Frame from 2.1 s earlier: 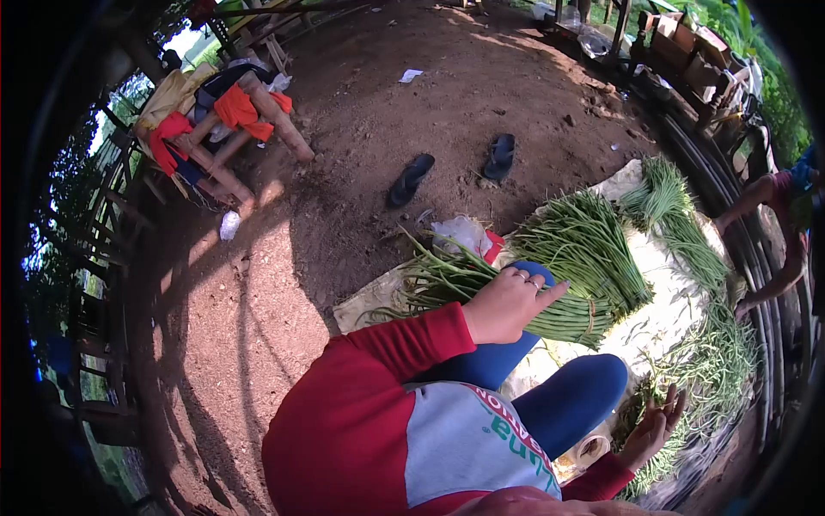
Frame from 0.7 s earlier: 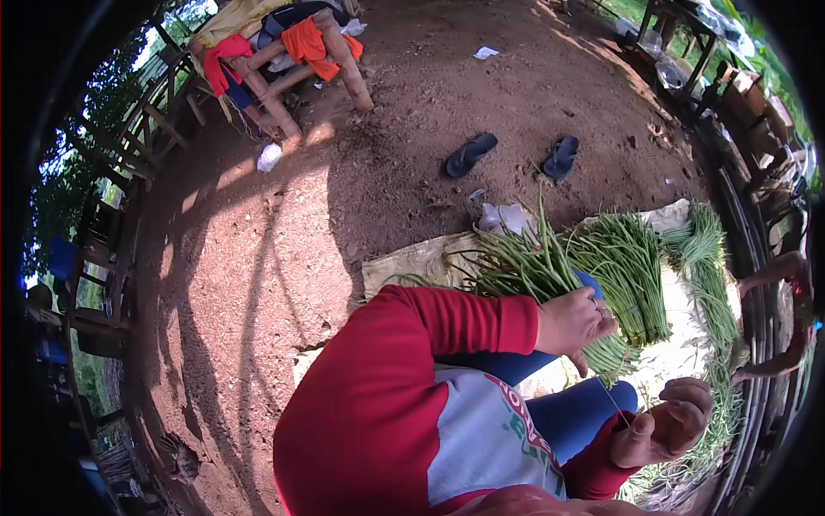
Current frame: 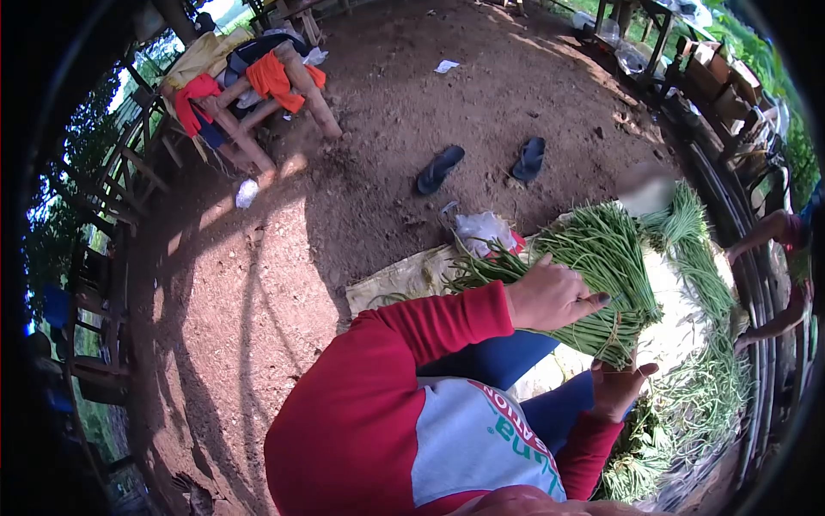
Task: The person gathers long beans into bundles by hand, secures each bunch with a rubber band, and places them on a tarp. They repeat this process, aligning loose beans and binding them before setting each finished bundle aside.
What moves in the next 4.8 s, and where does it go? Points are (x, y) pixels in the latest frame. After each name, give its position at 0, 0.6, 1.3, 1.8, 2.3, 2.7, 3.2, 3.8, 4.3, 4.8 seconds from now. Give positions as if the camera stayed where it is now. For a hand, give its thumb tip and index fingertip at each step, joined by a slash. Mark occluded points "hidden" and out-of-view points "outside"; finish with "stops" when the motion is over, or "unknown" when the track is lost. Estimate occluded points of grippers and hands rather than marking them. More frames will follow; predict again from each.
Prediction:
thick bundle of long beans with yellow bands: (567, 316) (551, 321) (526, 318) (594, 310) (613, 364) (583, 347) (670, 349) (638, 368) stops
bunch of long beans with orange band: hidden hidden hidden hidden hidden hidden hidden hidden (660, 445) (656, 428)
left hand: (601, 303)/(573, 306) (585, 278)/(593, 262) (560, 338)/(599, 272) (624, 392)/(660, 311) (616, 406)/(647, 375) (594, 406)/(616, 367) (584, 365)/(608, 339) (577, 375)/(595, 365) (587, 393)/(596, 391) (601, 373)/(618, 371)
right hand: (661, 366)/(631, 330) (628, 321)/(605, 314) (567, 350)/(569, 317) (693, 354)/(707, 310) (691, 389)/(708, 374) (655, 371)/(667, 355) (667, 362)/(701, 338) (627, 469)/(637, 453) (656, 452)/(666, 452) (658, 438)/(670, 433)

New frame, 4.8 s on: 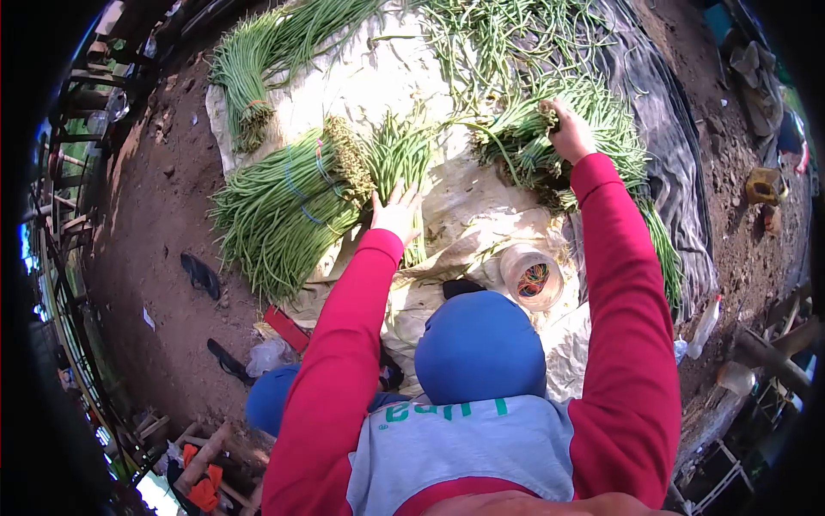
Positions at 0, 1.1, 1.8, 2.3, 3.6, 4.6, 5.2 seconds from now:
bunch of long beans with orange band: (528, 129) (445, 399) (478, 403) (445, 366) (374, 271) (511, 261) (533, 278)
clear plastic jar of rubber bands: (531, 276) (533, 288) (614, 272) (627, 279) stops
left hand: (415, 230)/(419, 194) (420, 476)/(396, 429) (430, 455)/(448, 422) (380, 403)/(379, 375) (229, 255)/(247, 248) (430, 378)/(414, 306) (317, 415)/(289, 404)
right hand: (549, 127)/(546, 103) (531, 299)/(572, 257) (629, 292)/(638, 278) (638, 295)/(644, 287) (536, 321)/(461, 330) (501, 366)/(530, 312) (405, 376)/(402, 336)

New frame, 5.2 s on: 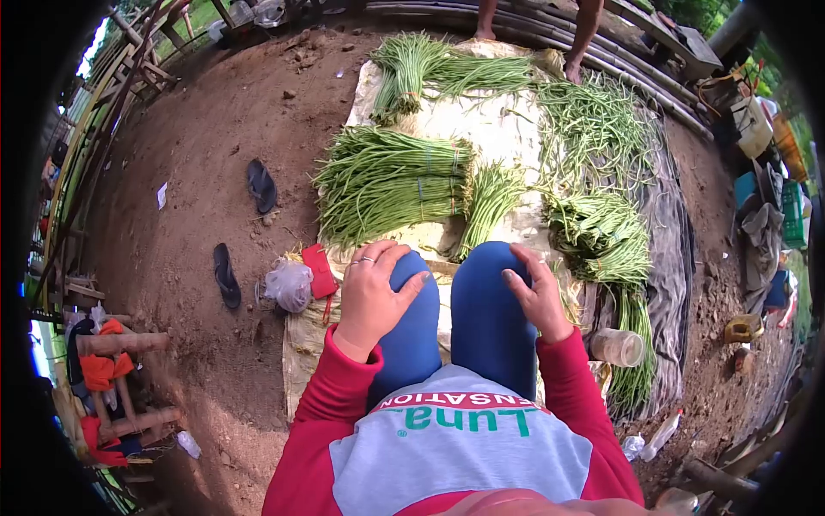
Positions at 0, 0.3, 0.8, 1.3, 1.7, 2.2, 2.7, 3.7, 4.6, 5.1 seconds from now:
handful of loose long beans: hidden hidden hidden hidden hidden (338, 350) (331, 365) (336, 377) (335, 364) hidden
left hand: (419, 277)/(405, 252) (427, 262)/(414, 254) (432, 238)/(414, 243) (430, 236)/(412, 247) (396, 213)/(389, 228) (365, 341)/(363, 344) (355, 345)/(335, 336) (359, 339)/(352, 332) (365, 337)/(351, 326) (342, 275)/(344, 269)
right hand: (505, 274)/(512, 249) (459, 273)/(462, 254) (470, 273)/(473, 256) (471, 276)/(473, 265) (472, 277)/(476, 264) (469, 271)/(471, 253) (464, 267)/(466, 252) (463, 266)/(466, 252) (474, 271)/(476, 256) (482, 273)/(484, 259)

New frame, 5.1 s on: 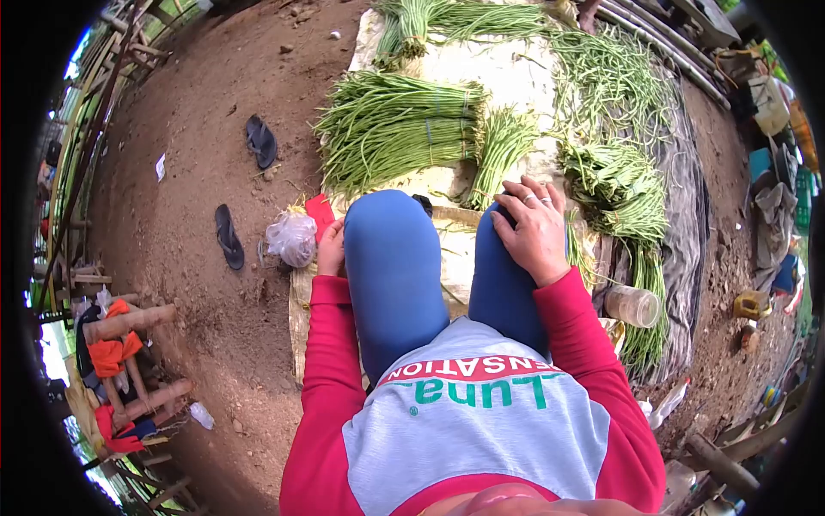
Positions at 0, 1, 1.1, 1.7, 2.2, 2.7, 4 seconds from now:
bunch of long beans with orange band: (582, 279) (582, 279) (582, 279) (570, 267) (566, 260) (610, 283) (570, 240)
left hand: (347, 223)/(349, 217) (414, 184)/(409, 203) (413, 185)/(406, 201) (414, 186)/(403, 181) (421, 185)/(409, 179) (548, 284)/(553, 266) (557, 265)/(560, 246)
right hand: (499, 215)/(502, 200) (538, 308)/(543, 300) (545, 300)/(549, 293) (583, 233)/(586, 228) (535, 244)/(556, 230) (594, 288)/(596, 266) (632, 105)/(646, 96)

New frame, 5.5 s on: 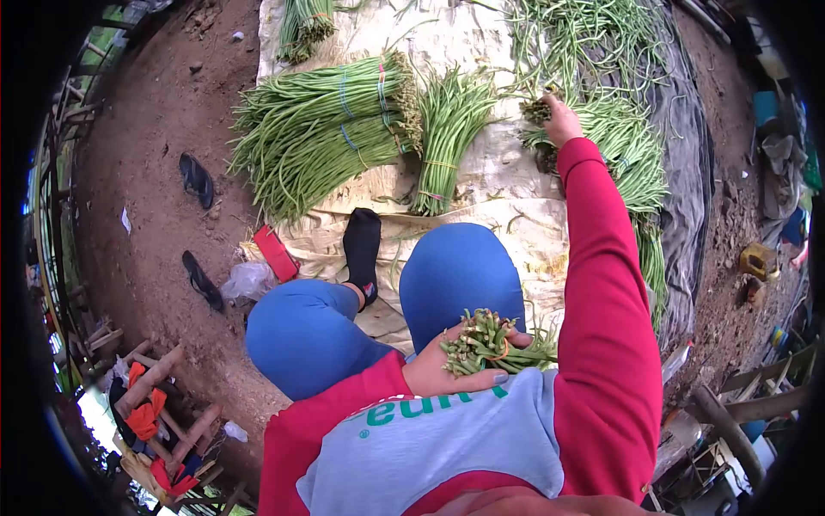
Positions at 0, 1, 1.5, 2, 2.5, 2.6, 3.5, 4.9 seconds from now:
bunch of long beans with orange band: (496, 346) (447, 428) (404, 406) (435, 364) (444, 368) (443, 375) (382, 407) (227, 513)
left hand: (499, 381)/(513, 330) (426, 417)/(420, 387) (345, 397)/(309, 370) (324, 385)/(313, 376) (328, 384)/(316, 374) (330, 382)/(319, 371) (320, 416)/(297, 344) (232, 474)/(197, 499)
right hand: (546, 121)/(542, 99) (427, 415)/(404, 383) (316, 446)/(299, 347) (619, 175)/(619, 155) (657, 153)/(663, 147) (701, 165)/(702, 161) (345, 393)/(330, 364) outside/(178, 508)

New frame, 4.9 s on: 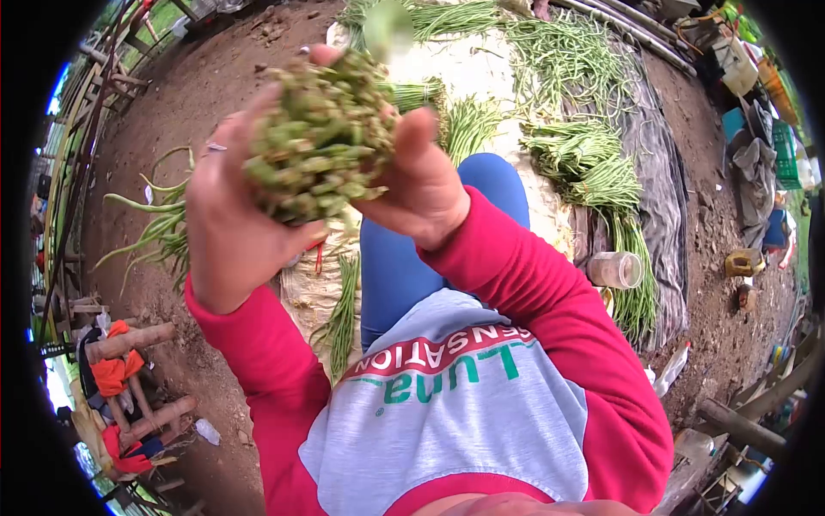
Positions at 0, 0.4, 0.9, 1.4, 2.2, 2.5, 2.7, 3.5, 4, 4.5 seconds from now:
bunch of long beans with orange band: (303, 155) (353, 234) (359, 216) (369, 216) (379, 212) (379, 212) (378, 213) (354, 219) (304, 256) (317, 242)
clear plastic jar of rubber bands: (615, 270) (615, 270) (615, 270) (616, 265) (528, 224) (528, 224) (528, 224) hidden hidden hidden
yellow rubber band: hidden hidden hidden hidden hidden hidden hidden (487, 175) (426, 212) (368, 250)
left hand: (303, 182)/(315, 101) (400, 233)/(396, 182) (382, 234)/(374, 177) (377, 237)/(361, 177) (388, 236)/(373, 174) (388, 236)/(372, 175) (387, 236)/(369, 175) (386, 235)/(361, 177) (361, 243)/(339, 201) (375, 235)/(341, 187)
right hand: (402, 114)/(313, 72) (451, 167)/(414, 174) (415, 186)/(420, 142) (609, 266)/(618, 267) (524, 224)/(525, 224) (520, 221)/(520, 220) (535, 221)/(538, 220) (494, 189)/(485, 121) (371, 251)/(314, 187) (396, 298)/(380, 288)

